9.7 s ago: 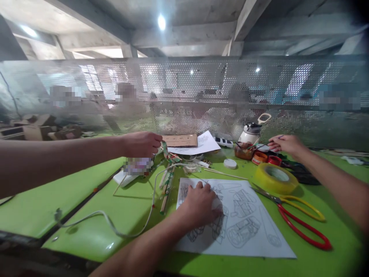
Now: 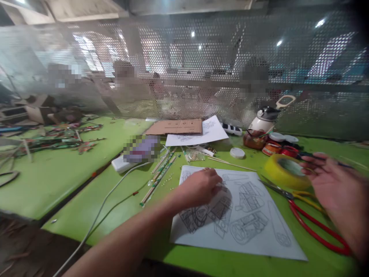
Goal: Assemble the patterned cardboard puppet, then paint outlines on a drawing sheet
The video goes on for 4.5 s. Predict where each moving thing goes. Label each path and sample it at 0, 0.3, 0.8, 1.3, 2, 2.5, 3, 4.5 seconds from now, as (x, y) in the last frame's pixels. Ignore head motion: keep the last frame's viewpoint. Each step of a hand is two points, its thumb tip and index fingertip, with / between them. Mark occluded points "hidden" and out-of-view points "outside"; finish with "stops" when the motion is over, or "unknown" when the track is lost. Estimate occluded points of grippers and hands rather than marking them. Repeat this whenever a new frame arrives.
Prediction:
thin paintbrush: (311, 156) (323, 146) (297, 157) (276, 158) (267, 160) (283, 160) (296, 159) (278, 126)
left hand: (219, 188)/(221, 185) (200, 171)/(204, 167) (204, 165)/(205, 156) (203, 165)/(204, 162) stops
right hand: (327, 162)/(318, 156) (351, 151)/(340, 147) (311, 157)/(305, 156) (290, 158)/(283, 157) (281, 162)/(274, 159) (282, 161)/(274, 154) (296, 160)/(283, 150) (285, 121)/(281, 125)

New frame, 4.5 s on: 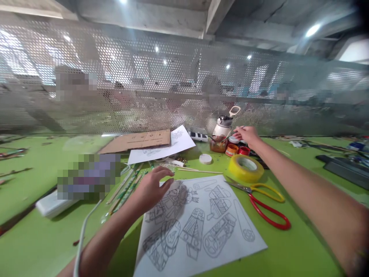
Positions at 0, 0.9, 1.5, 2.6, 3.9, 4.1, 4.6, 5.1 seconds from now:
thin paintbrush: (234, 132) (246, 129) (249, 137) (258, 150) (259, 150) (260, 150) (262, 149) (264, 148)
smartphone: (91, 174) (91, 174) (91, 174) (97, 173) (87, 174) (89, 175) (86, 177) (55, 202)
white power bank: (58, 201) (58, 201) (58, 201) (90, 187) (98, 182) (100, 180) (97, 183) (72, 203)
left hand: (173, 179)/(175, 177) (171, 177)/(174, 176) (173, 185)/(177, 182) (98, 189)/(87, 170) (97, 186)/(72, 170) (93, 189)/(71, 171) (90, 190)/(68, 168) unknown
right hand: (238, 128)/(235, 132) (245, 128)/(242, 130) (251, 137)/(249, 136) (263, 150)/(258, 148) (263, 151)/(258, 149) unknown

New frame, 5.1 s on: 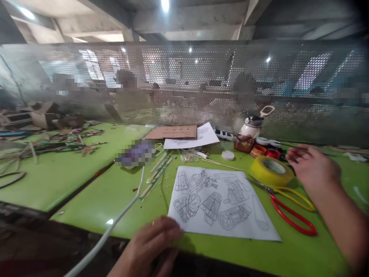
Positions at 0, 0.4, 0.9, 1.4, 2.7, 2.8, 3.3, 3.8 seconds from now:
thin paintbrush: (294, 149) (280, 149) (284, 153) (273, 152) (277, 152) (277, 153) stops
smartphone: (137, 152) (137, 152) (137, 152) (137, 152) (139, 151) (139, 151) (123, 155) (92, 164)
white power bank: (133, 163) (133, 163) (133, 163) (133, 163) (139, 159) stops
right hand: (306, 150)/(301, 148) (288, 147)/(283, 148) (296, 151)/(289, 151) (281, 151)/(272, 151) stops

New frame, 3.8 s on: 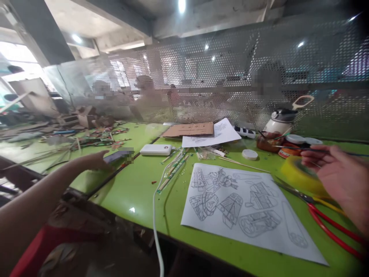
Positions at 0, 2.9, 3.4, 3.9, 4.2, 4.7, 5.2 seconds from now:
thin paintbrush: (314, 150) (315, 149) (314, 150) (313, 151) (327, 149) (318, 152) (331, 153)
smartphone: (118, 155) hidden (149, 147) stops
white power bank: (156, 150) hidden (150, 155) (150, 155) (150, 155) (150, 155) hidden

